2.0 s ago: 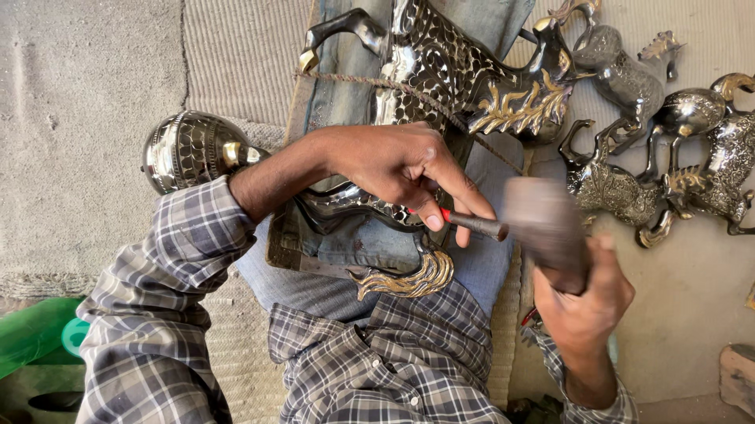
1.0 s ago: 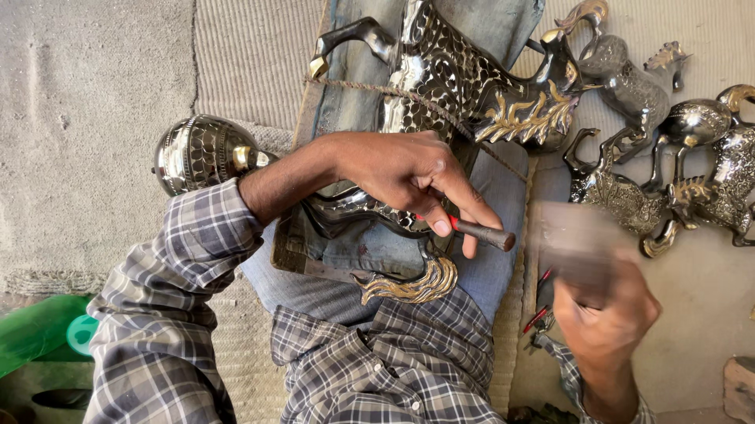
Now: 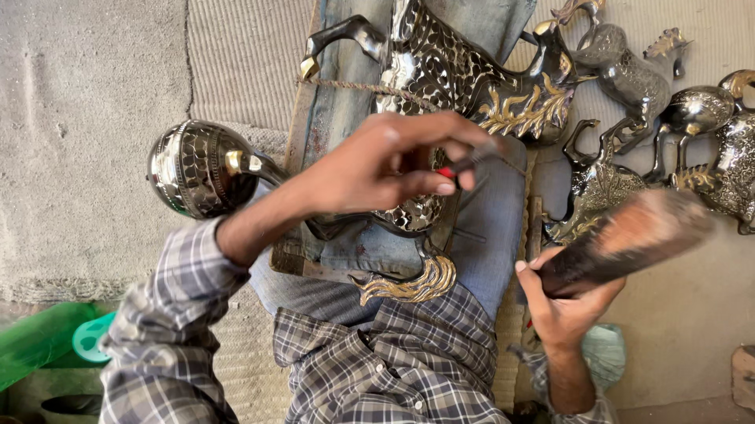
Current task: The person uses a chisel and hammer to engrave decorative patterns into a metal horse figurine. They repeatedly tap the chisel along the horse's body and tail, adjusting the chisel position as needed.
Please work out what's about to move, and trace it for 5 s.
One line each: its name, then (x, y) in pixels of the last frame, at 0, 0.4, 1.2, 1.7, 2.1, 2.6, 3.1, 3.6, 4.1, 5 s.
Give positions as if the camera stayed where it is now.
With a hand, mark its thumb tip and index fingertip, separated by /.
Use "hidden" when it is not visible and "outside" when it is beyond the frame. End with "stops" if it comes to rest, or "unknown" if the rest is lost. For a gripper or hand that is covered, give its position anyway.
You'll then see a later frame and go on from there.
metal chisel with red band: (465, 164) (441, 184) (435, 187) (433, 191) (432, 193) (433, 191) (444, 170) (436, 183) (364, 187) (364, 192)
dark wooden mallet stick: (616, 245) (594, 218) (572, 172) (543, 187) (584, 167) (545, 186) (585, 156) (524, 173) (468, 153) (425, 143)
left hand: (451, 188)/(486, 147) (426, 208)/(460, 171) (420, 208)/(450, 171) (418, 208)/(452, 175) (414, 206)/(449, 176) (416, 202)/(453, 175) (424, 197)/(455, 155) (429, 202)/(454, 168) (375, 203)/(362, 170) (369, 209)/(356, 182)
right hand: (529, 271)/(598, 250) (518, 253)/(567, 222) (562, 229)/(615, 159) (562, 229)/(602, 163) (576, 219)/(616, 143) (583, 218)/(612, 160) (587, 217)/(643, 150) (565, 222)/(568, 153) (519, 198)/(515, 131) (526, 165)/(468, 117)

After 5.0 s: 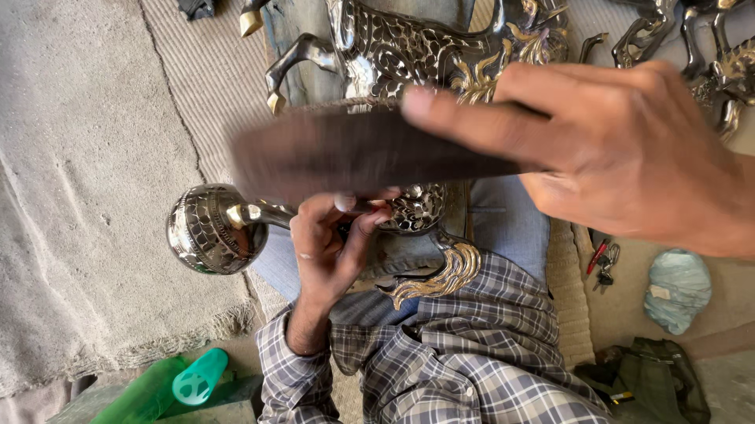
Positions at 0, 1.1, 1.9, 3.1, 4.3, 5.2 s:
metal chisel with red band: (361, 206) (360, 212) (353, 192) hidden hidden hidden
dark wooden mallet stick: (395, 148) (410, 156) (413, 135) (394, 190) (373, 187) (385, 187)
left hand: (372, 219)/(349, 200) (373, 219)/(346, 197) (375, 200)/(342, 182) (382, 233)/(309, 217) (382, 226)/(337, 216) (383, 230)/(323, 221)
right hand: (511, 132)/(424, 114) (528, 123)/(428, 107) (553, 113)/(418, 98) (495, 130)/(380, 157) (501, 139)/(388, 148) (499, 139)/(383, 139)

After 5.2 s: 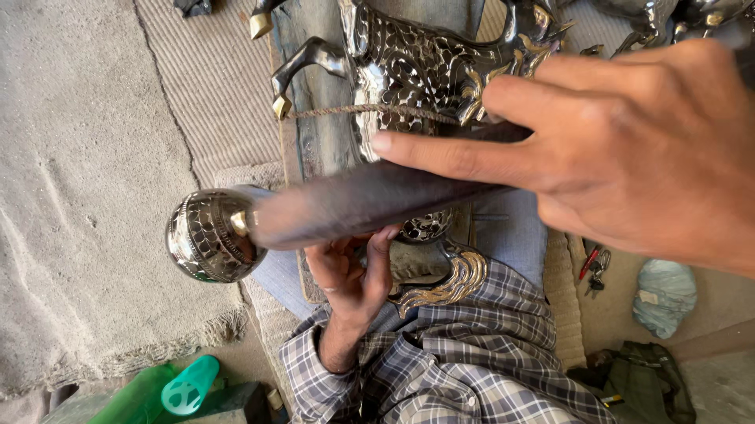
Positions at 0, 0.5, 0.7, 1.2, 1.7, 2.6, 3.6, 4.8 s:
metal chisel with red band: hidden (350, 232) (363, 214) (412, 208) (414, 204) (407, 207) (420, 204) (451, 196)
dark wooden mallet stick: (395, 193) (403, 172) (507, 147) (620, 126) (583, 108) (472, 158) (530, 101) (633, 182)
left hand: (384, 235)/(323, 226) (373, 236)/(330, 215) (390, 224)/(355, 193) (420, 223)/(424, 187) (414, 223)/(418, 186) (419, 217)/(410, 189) (426, 220)/(424, 191) (443, 221)/(458, 176)
right hand: (513, 146)/(398, 144) (526, 165)/(435, 142) (527, 187)/(548, 124) (557, 201)/(609, 148) (579, 179)/(594, 91) (557, 159)/(522, 109) (587, 161)/(543, 97) (531, 212)/(590, 182)

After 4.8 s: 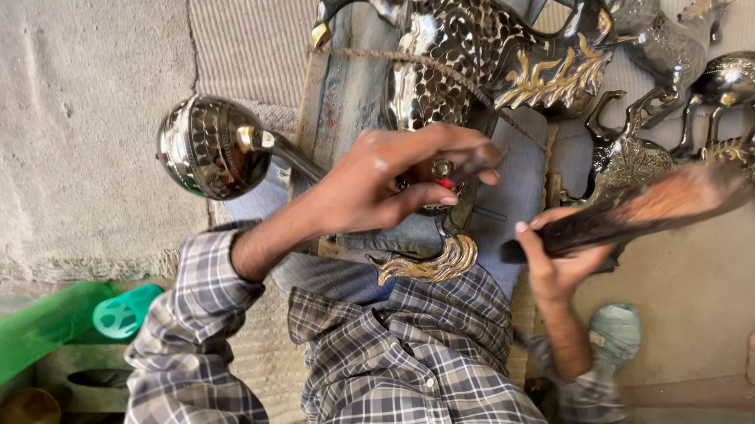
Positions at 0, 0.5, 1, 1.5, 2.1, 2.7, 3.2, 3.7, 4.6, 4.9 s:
metal chisel with red band: (465, 170) (481, 208) (488, 188) (486, 193) (489, 196) (490, 198) (477, 172) (188, 13) (260, 99) (471, 147)
dark wooden mallet stick: (625, 214) (677, 310) (624, 201) (594, 176) (671, 152) (590, 171) (592, 176) (554, 241) (602, 201) (693, 200)
large engraved metal horse figurine on a ball: (436, 71) (436, 71) (436, 71) (436, 71) (436, 71) (436, 71) (436, 71) (436, 71) (448, 72) (451, 63)
left hand: (449, 193)/(480, 149) (433, 196)/(501, 196) (450, 196)/(504, 166) (459, 204)/(509, 176) (463, 204)/(514, 181) (457, 196)/(516, 183) (467, 179)/(507, 159) (185, 15)/outside (278, 118)/(271, 87) (467, 169)/(490, 128)
right hand: (523, 222)/(586, 205) (603, 272)/(729, 299) (580, 251)/(660, 229) (575, 230)/(646, 186) (572, 215)/(642, 163) (588, 217)/(642, 161) (570, 228)/(630, 176) (502, 265)/(528, 218) (541, 238)/(568, 215) (625, 271)/(691, 191)

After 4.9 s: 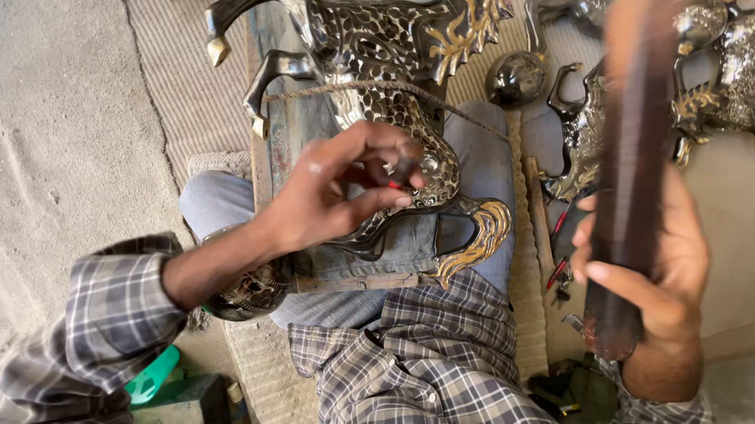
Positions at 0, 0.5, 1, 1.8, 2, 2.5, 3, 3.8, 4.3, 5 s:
metal chisel with red band: (401, 172) (427, 184) (425, 184) (433, 180) (433, 179) (434, 179) (423, 177) (429, 177) (411, 179) (419, 185)
dark wooden mallet stick: (630, 177) (647, 156) (538, 174) (581, 137) (565, 138) (550, 139) (523, 158) (575, 115) (523, 134) (522, 147)
left hand: (404, 193)/(413, 152) (421, 203)/(439, 172) (416, 200)/(436, 162) (422, 197)/(446, 164) (421, 197)/(443, 162) (418, 191)/(451, 159) (419, 189)/(443, 165) (416, 194)/(435, 162) (407, 197)/(421, 156) (414, 205)/(426, 167)
right hand: (582, 259)/(628, 168) (567, 243)/(643, 178) (581, 222)/(613, 176) (582, 206)/(608, 127) (581, 206)/(611, 119) (580, 193)/(598, 120) (589, 187)/(576, 119) (585, 192)/(598, 102) (550, 183)/(582, 106) (557, 197)/(572, 141)

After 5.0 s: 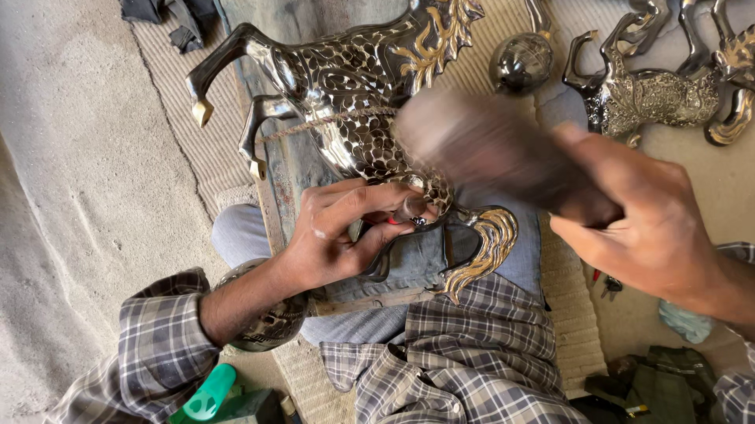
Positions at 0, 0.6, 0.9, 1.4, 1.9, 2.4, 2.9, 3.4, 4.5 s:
metal chisel with red band: (403, 212) (409, 211) (403, 215) (401, 213) (397, 209) (407, 230) (417, 275) (422, 279) (426, 273)
dark wooden mallet stick: (507, 158) (545, 138) (500, 177) (501, 176) (504, 172) (648, 253) (654, 256) (548, 267) (536, 251)
left hand: (404, 231)/(405, 195) (406, 233)/(411, 198) (407, 230)/(412, 197) (404, 229)/(417, 186) (399, 226)/(407, 185) (403, 251)/(424, 212) (399, 285)/(437, 263) (398, 289)/(442, 270) (402, 277)/(442, 263)
right hand: (557, 202)/(553, 148) (567, 206)/(551, 139) (575, 199)/(550, 140) (575, 195)/(584, 117) (583, 186)/(568, 111) (546, 252)/(645, 214) (545, 285)/(622, 254) (556, 278)/(580, 280) (558, 260)/(576, 247)

